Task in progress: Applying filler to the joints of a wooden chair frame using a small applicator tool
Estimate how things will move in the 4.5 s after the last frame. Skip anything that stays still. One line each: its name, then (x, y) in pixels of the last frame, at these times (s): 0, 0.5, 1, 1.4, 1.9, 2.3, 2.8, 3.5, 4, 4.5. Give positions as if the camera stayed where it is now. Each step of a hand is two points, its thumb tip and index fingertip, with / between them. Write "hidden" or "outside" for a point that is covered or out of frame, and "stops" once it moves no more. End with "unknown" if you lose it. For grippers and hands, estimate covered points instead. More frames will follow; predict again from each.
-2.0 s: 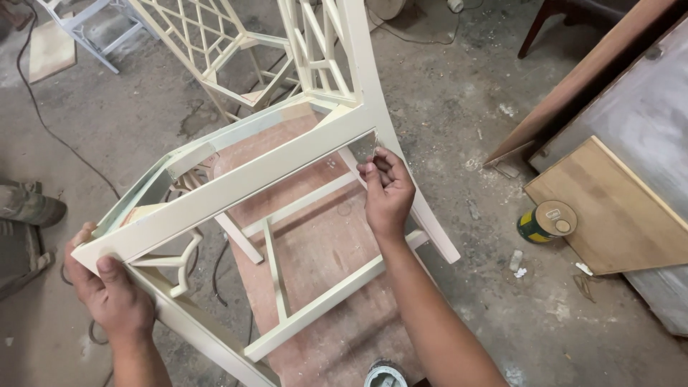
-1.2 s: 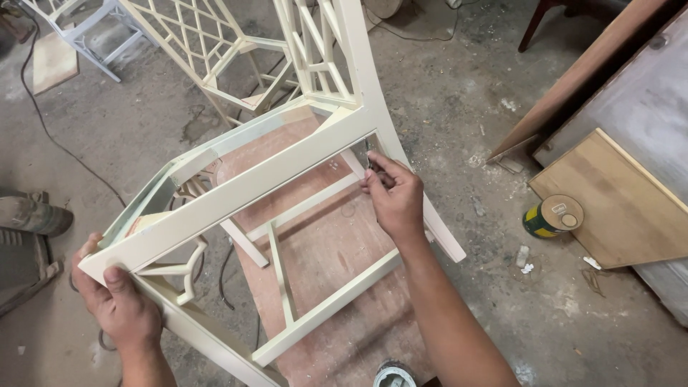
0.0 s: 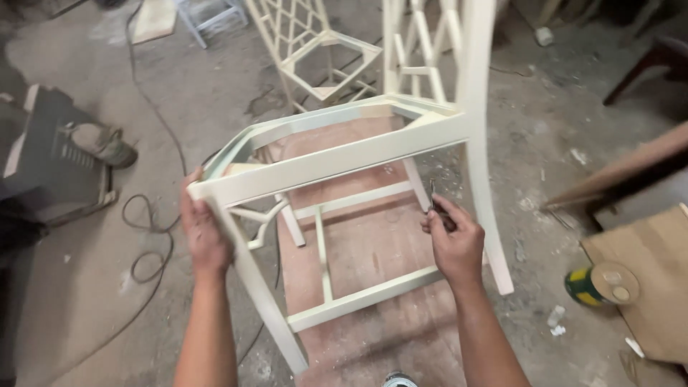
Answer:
small metal filler scraper: (433, 196) (370, 187) (348, 186) (349, 188) (354, 180) (357, 175) (351, 185) (323, 194) stops
right hand: (433, 214)/(435, 197) (366, 201)/(371, 185) (344, 195)/(348, 185) (346, 199)/(349, 187) (358, 196)/(354, 179) (358, 191)/(358, 175) (351, 193)/(352, 186) (324, 205)/(322, 193) (325, 222)/(317, 202) (328, 221)/(319, 199)

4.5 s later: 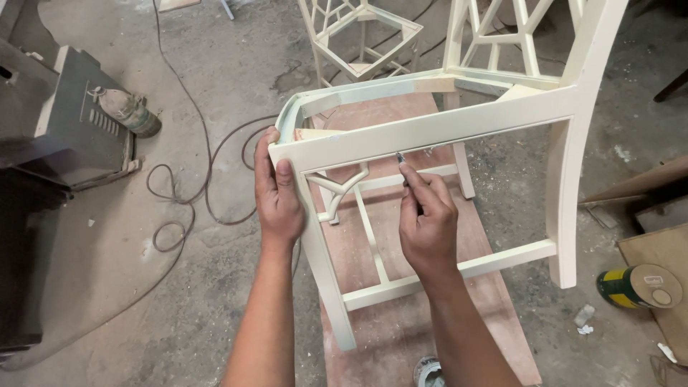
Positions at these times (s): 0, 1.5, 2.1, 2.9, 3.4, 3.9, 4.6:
cream wooden chair frame: (449, 126) (413, 125) (404, 128) stops
small metal filler scraper: (402, 163) (316, 173) (308, 173) (307, 178) (321, 186) (317, 191) (357, 181)
right hand: (410, 191)/(402, 166) (330, 192)/(315, 176) (325, 192)/(306, 175) (323, 196)/(305, 180) (330, 196)/(320, 179) (331, 208)/(318, 194) (324, 187)/(338, 179)

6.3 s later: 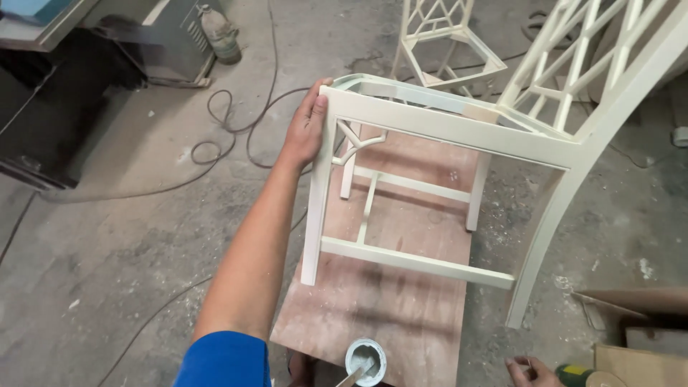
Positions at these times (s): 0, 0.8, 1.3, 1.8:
cream wooden chair frame: (464, 132) (443, 172) (488, 120) (488, 124)
small metal filler scraper: hidden (619, 241) (589, 250) (585, 258)
left hand: (322, 96)/(330, 81) (312, 136)/(318, 116) unknown
right hand: (508, 358)/(514, 367) (600, 227)/(598, 236) (597, 200)/(587, 219) (595, 211)/(589, 231)

